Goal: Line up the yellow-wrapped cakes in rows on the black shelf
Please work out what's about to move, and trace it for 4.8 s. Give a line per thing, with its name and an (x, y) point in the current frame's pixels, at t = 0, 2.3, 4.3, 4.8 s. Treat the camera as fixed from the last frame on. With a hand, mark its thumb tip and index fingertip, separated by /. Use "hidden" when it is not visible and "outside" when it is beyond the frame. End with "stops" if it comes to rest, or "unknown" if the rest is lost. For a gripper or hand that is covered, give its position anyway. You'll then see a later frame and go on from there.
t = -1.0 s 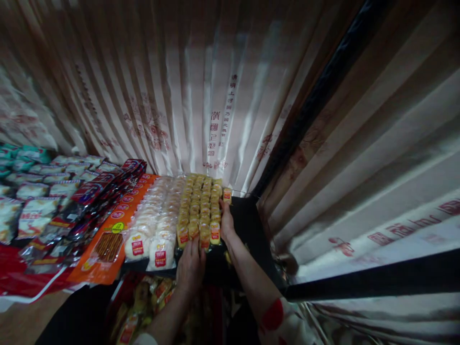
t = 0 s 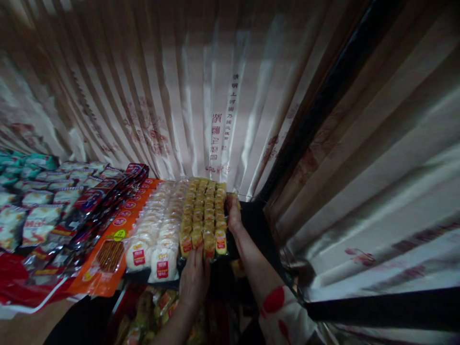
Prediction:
right hand: (234, 195)/(224, 194) (232, 188)/(221, 188) (237, 205)/(224, 203) (243, 214)/(228, 209)

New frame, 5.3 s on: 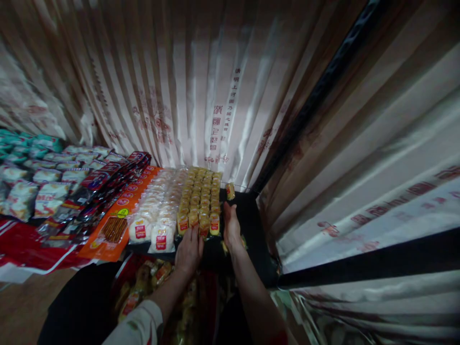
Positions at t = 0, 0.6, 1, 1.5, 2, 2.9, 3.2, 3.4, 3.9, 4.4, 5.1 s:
left hand: (198, 237)/(199, 226) (199, 237)/(199, 226) (199, 237)/(199, 226) (199, 237)/(198, 226) (199, 237)/(198, 226) (199, 238)/(199, 225) (199, 238)/(197, 225) (200, 239)/(197, 226) (202, 235)/(200, 239) (205, 232)/(203, 236) (218, 256)/(221, 251)

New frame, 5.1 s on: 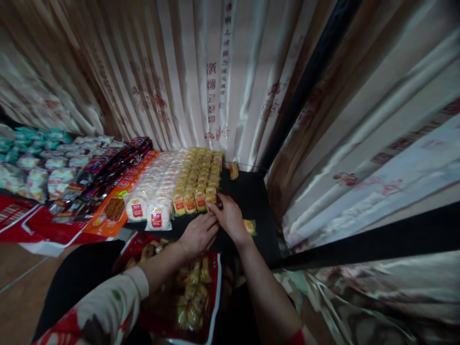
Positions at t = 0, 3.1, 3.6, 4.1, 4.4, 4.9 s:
left hand: (216, 234)/(220, 230) (207, 227)/(221, 215) stops

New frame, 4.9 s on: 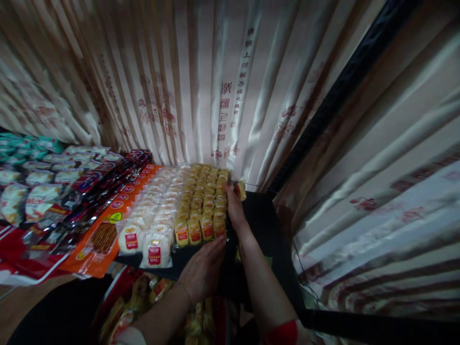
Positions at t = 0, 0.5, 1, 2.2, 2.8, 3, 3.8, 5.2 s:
left hand: (214, 264)/(229, 249) (212, 266)/(230, 249) (214, 266)/(230, 248) (224, 268)/(228, 248) (226, 267)/(229, 247) (226, 267)/(229, 247) (227, 267)/(229, 249) (215, 265)/(227, 252)

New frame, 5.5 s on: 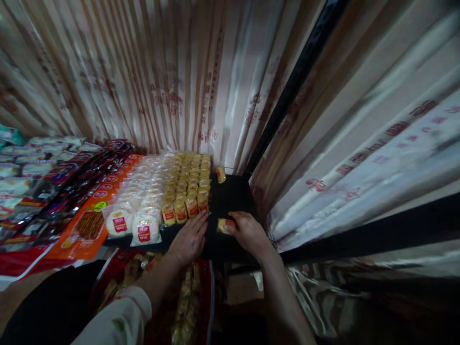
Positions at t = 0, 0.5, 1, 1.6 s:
yellow-wrapped cake: (226, 226) (228, 217) (220, 204) (219, 192)
right hand: (228, 224)/(227, 213) (229, 226)/(231, 214) (227, 210)/(223, 196) (226, 197)/(219, 184)

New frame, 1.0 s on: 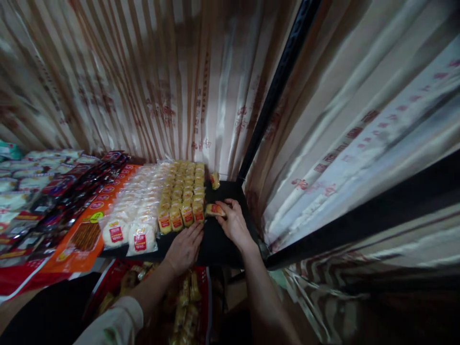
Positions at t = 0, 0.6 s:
yellow-wrapped cake: (215, 210) (214, 198)
right hand: (220, 215)/(217, 202) (220, 203)/(212, 191)

